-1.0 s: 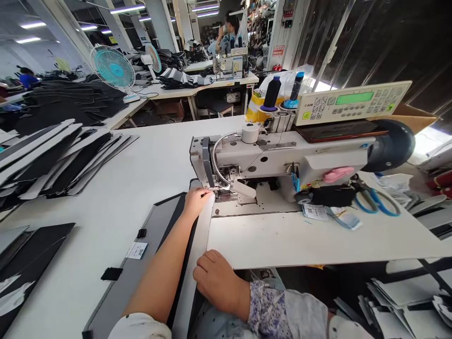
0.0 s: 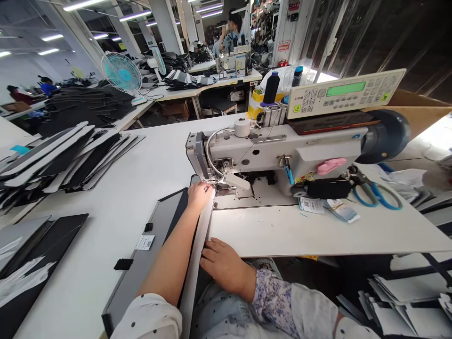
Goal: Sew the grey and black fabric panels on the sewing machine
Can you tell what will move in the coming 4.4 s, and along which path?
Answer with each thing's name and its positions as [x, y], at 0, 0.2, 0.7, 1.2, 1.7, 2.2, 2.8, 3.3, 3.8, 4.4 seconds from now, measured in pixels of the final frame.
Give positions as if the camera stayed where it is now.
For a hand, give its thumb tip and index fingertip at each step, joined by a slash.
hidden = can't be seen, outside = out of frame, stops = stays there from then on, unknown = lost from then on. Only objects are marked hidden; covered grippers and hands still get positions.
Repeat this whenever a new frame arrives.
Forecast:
grey and black panel with label and loops: [152, 259] [154, 261] [158, 255] [166, 236] [171, 218] [178, 200] [183, 184] [183, 169] stops
long grey strip with black edge: [199, 250] [202, 253] [202, 260] [201, 255] [205, 240] [208, 208] [209, 194] [209, 189] [209, 191] [206, 191]
left hand: [209, 187]/[210, 190] [210, 187]/[210, 188] [205, 202]/[213, 195] [212, 208]/[213, 200] [209, 209]/[215, 200] [208, 207]/[214, 199] [206, 215]/[212, 209] [208, 200]/[213, 198] [203, 198]/[210, 190] [203, 199]/[205, 196]
right hand: [203, 266]/[204, 266] [210, 267]/[208, 266] [213, 257]/[213, 259] [214, 236]/[213, 239] [217, 233]/[213, 235] [215, 253]/[212, 251] [216, 222]/[212, 222] [219, 201]/[214, 200] [241, 188]/[238, 184] [232, 200]/[231, 194]

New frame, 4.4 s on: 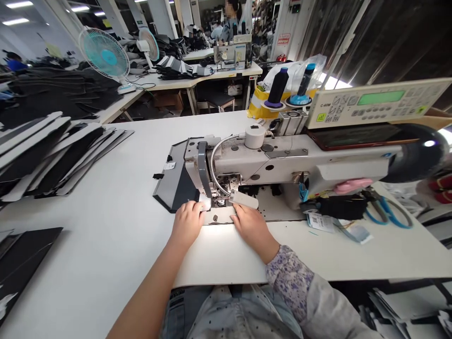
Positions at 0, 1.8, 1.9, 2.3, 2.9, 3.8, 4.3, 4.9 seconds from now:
grey fabric panel with cut corners: hidden outside outside [165, 229] [177, 211] [179, 185] [181, 178] [181, 173]
left hand: [202, 212]/[203, 208] outside [20, 295]/[32, 291] [200, 219]/[204, 218] [206, 261]/[207, 259] [203, 220]/[211, 218] [203, 208]/[210, 207] [204, 203]/[210, 203]

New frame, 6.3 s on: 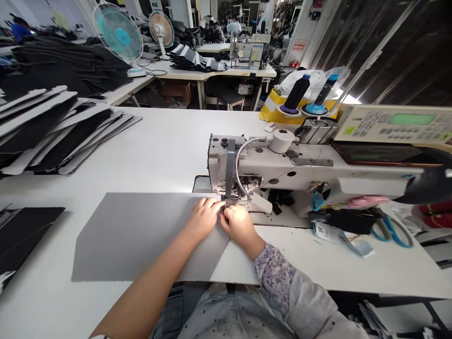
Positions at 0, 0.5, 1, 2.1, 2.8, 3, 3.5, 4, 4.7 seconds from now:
grey fabric panel with cut corners: [148, 235] [168, 241] [170, 244] [149, 255] [156, 256] [161, 252] [162, 254] [163, 251] [151, 241]
black fabric panel: hidden outside outside [149, 228] [157, 229] [169, 223] [170, 224] [170, 222] [153, 217]
left hand: [213, 212]/[223, 203] [116, 220]/[110, 209] outside [183, 237]/[199, 223] [169, 217]/[169, 208] [103, 218]/[98, 216] [94, 224]/[87, 225] [97, 222]/[90, 219] [209, 216]/[213, 202]
right hand: [223, 214]/[226, 221] [220, 221]/[230, 228] [219, 225]/[230, 232] [224, 213]/[228, 220] [194, 280]/[190, 270] [188, 279]/[180, 271] [189, 278]/[181, 271] [189, 277]/[182, 269] [228, 208]/[223, 204]

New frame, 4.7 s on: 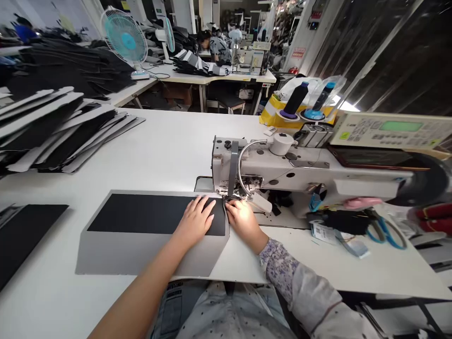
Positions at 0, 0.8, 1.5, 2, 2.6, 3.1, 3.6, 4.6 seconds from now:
grey fabric panel with cut corners: [154, 238] [158, 213] [164, 205] [151, 254] [152, 249] [157, 230] [159, 217] [184, 267]
black fabric panel: [157, 215] [163, 191] [165, 185] [142, 235] [143, 230] [152, 210] [157, 197] [160, 254]
left hand: [211, 215]/[215, 202] [211, 200]/[217, 200] [209, 211]/[212, 204] [213, 213]/[218, 207] [217, 219]/[227, 211] [210, 207]/[224, 204] [210, 195]/[218, 198] [211, 216]/[218, 208]
right hand: [229, 208]/[224, 204] [227, 209]/[223, 208] [228, 206]/[225, 202] [226, 205]/[226, 207] [225, 222]/[219, 218] [258, 211]/[255, 208] [271, 207]/[268, 203] [272, 210]/[267, 207]

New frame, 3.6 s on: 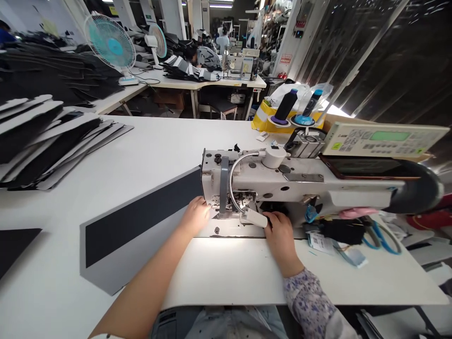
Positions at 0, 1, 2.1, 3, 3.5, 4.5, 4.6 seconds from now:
grey fabric panel with cut corners: [148, 237] [177, 288] [184, 272] [185, 249] [184, 240] stops
black fabric panel: [145, 217] [150, 278] [161, 260] [165, 238] [168, 229] stops
short black webbing loop: hidden [270, 224] [219, 218] [223, 215] hidden hidden hidden
left hand: [203, 209]/[212, 211] [205, 233]/[213, 223] [210, 229]/[215, 221] [210, 212]/[211, 213] [211, 234]/[211, 220] stops
right hand: [267, 219]/[264, 214] [268, 222]/[263, 218] [226, 221]/[220, 220] [231, 211]/[225, 207] [319, 242]/[315, 237] [322, 244]/[319, 246] [321, 243]/[319, 246]

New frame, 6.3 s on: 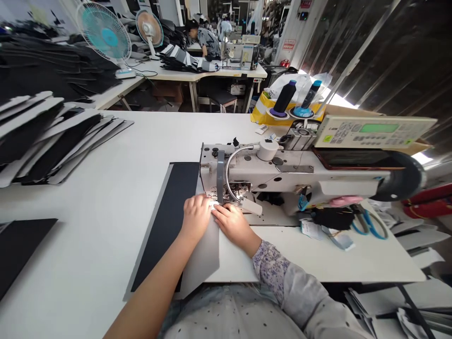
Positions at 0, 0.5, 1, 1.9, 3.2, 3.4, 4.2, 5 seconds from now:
grey fabric panel with cut corners: [185, 231] [185, 221] [186, 215] [190, 217] [190, 217] [190, 217] [190, 217] [184, 213]
black fabric panel: [168, 221] [170, 211] [171, 208] [175, 213] [175, 213] [175, 213] [175, 213] [170, 207]
blue thread snips: [303, 202] [303, 202] [303, 202] [303, 202] [269, 227] [266, 225] [278, 214] [296, 199]
white printed label: [213, 204] [211, 198] [210, 196] hidden hidden hidden hidden hidden
black webbing piece: hidden hidden hidden [228, 227] [252, 219] [253, 218] [258, 216] [218, 216]
left hand: [210, 206]/[209, 203] [208, 200]/[208, 205] [210, 211]/[214, 203] [223, 222]/[222, 227] [244, 210]/[243, 212] [246, 210]/[246, 211] [258, 217]/[257, 220] [212, 214]/[212, 216]
right hand: [215, 220]/[210, 212] [256, 201]/[252, 196] [259, 200]/[257, 196] [226, 228]/[230, 220] [271, 231]/[268, 220] [263, 227]/[263, 215] [279, 218]/[279, 207] [225, 218]/[220, 213]

